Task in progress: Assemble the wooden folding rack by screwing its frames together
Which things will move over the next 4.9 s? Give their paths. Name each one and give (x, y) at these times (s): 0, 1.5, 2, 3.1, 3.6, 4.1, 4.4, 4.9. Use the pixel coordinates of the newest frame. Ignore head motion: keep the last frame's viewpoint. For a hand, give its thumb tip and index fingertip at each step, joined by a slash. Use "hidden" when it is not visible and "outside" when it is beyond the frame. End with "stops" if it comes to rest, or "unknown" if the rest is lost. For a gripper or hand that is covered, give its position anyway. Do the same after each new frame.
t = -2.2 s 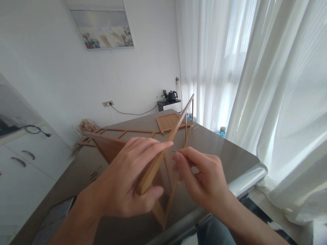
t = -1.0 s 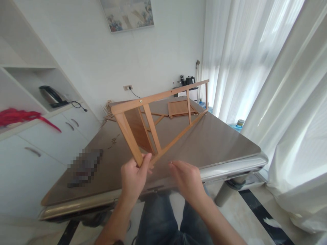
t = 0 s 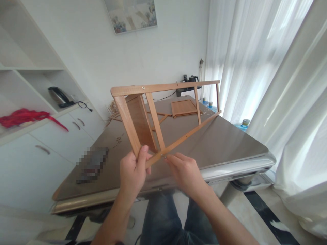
wooden ladder frame with attached shelf: (155, 119) (156, 121) (156, 121) (155, 131) (161, 140) (163, 140) (162, 136) (160, 136)
small metal screw: (165, 156) (164, 158) (165, 158) hidden hidden (163, 130) (160, 125) (157, 125)
left hand: (146, 146)/(150, 160) (146, 147)/(151, 162) (146, 147)/(151, 163) (145, 156)/(150, 165) (154, 162)/(157, 167) (135, 146)/(136, 137) (139, 126)/(145, 125) (138, 129)/(145, 126)
right hand: (168, 159)/(170, 169) (166, 159)/(174, 175) (167, 161)/(170, 171) (169, 167)/(167, 174) (173, 156)/(170, 160) (167, 133)/(164, 136) (165, 128)/(162, 133) (163, 128)/(159, 132)

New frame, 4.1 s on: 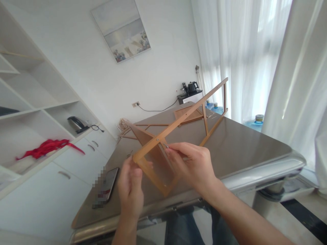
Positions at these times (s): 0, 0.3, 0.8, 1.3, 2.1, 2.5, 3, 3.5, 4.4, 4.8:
small metal screw: (166, 146) (162, 141) (159, 141) stops
left hand: (141, 166)/(142, 155) (141, 147)/(148, 143) (140, 149)/(148, 144) (141, 148)/(148, 144) (141, 149)/(149, 144) (140, 149)/(149, 144) (140, 149)/(149, 145) (140, 149)/(149, 144) (144, 152)/(154, 154) (171, 186)/(167, 181)
right hand: (169, 149)/(167, 152) (167, 144)/(165, 149) (165, 144)/(162, 148) (166, 142)/(167, 147) (164, 141)/(166, 142) (164, 141)/(167, 142) (164, 141)/(168, 144) (165, 141)/(168, 145) (165, 142)/(167, 145) (168, 144)/(167, 148)

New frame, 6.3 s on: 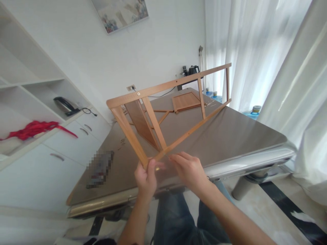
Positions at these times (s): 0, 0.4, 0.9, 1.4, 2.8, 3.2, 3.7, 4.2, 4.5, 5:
small metal screw: (170, 159) (166, 155) (165, 154) (165, 153) (166, 158) stops
left hand: (152, 159)/(153, 160) (152, 159)/(154, 160) (151, 159)/(153, 160) (150, 158)/(152, 160) (151, 161)/(153, 159) (151, 162)/(152, 158) (151, 164)/(155, 158) (150, 163)/(157, 157) (149, 163)/(158, 158) (148, 167)/(162, 154)
right hand: (172, 159)/(168, 160) (171, 158)/(167, 158) (176, 158)/(168, 160) (176, 157)/(169, 159) (169, 156)/(172, 160) (170, 157)/(173, 160) (170, 158)/(173, 160) (171, 158)/(172, 159) (172, 157)/(173, 159) (174, 158)/(174, 162)

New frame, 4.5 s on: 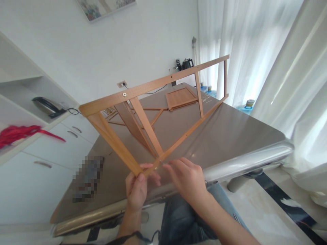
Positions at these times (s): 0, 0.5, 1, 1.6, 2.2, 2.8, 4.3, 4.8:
wooden ladder frame with attached shelf: (148, 127) (148, 129) (147, 128) (149, 128) (149, 137) (154, 153) (152, 158) (147, 161)
small metal screw: (162, 163) (163, 166) (161, 166) (163, 163) (159, 156) (151, 144) (141, 148) (140, 146)
left hand: (141, 174)/(151, 166) (139, 180)/(156, 162) (142, 177)/(156, 167) (143, 174)/(157, 167) (117, 145)/(126, 159) (123, 164)/(128, 183) (115, 179)/(131, 192) (96, 164)/(121, 154)
right hand: (167, 164)/(168, 165) (169, 165)/(170, 168) (167, 167)/(168, 169) (169, 168)/(164, 167) (171, 173)/(168, 180) (164, 148)/(155, 151) (151, 149)/(150, 152) (150, 147)/(153, 151)

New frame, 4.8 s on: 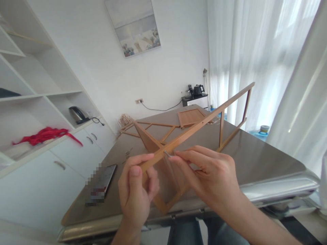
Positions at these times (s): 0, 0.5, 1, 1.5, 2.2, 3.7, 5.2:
wooden ladder frame with attached shelf: (171, 167) (171, 167) (171, 167) (170, 166) (173, 160) (168, 138) (168, 138)
small metal screw: (167, 154) (167, 154) (166, 154) (168, 153) (192, 158) (178, 175) (179, 175)
left hand: (136, 162)/(150, 158) (136, 164)/(150, 159) (136, 165)/(150, 159) (152, 178)/(153, 168) (172, 197)/(172, 198) (161, 182)/(162, 179) (160, 182)/(163, 179)
right hand: (175, 155)/(176, 159) (175, 156)/(176, 160) (176, 157)/(175, 160) (178, 157)/(172, 156) (198, 164)/(194, 166) (189, 181)/(181, 178) (186, 180)/(189, 188)

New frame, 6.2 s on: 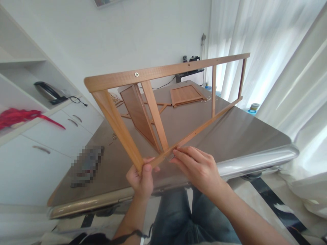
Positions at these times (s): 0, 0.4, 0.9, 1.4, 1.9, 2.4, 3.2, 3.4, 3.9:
wooden ladder frame with attached shelf: (156, 116) (156, 115) (157, 117) (160, 128) (162, 134) (164, 136) stops
small metal screw: (171, 159) (171, 159) (171, 156) hidden hidden hidden (158, 123) stops
left hand: (148, 163)/(151, 160) (148, 163)/(151, 160) (146, 164)/(153, 161) (141, 155)/(149, 158) (143, 154)/(148, 168) (147, 158)/(151, 170) (121, 132)/(138, 124) stops
right hand: (174, 160)/(174, 154) (174, 160)/(174, 154) (175, 159)/(175, 156) (177, 162)/(176, 161) (179, 167)/(174, 172) (186, 168)/(180, 169) (169, 128)/(161, 128) (172, 125)/(163, 127) (168, 124)/(161, 128)

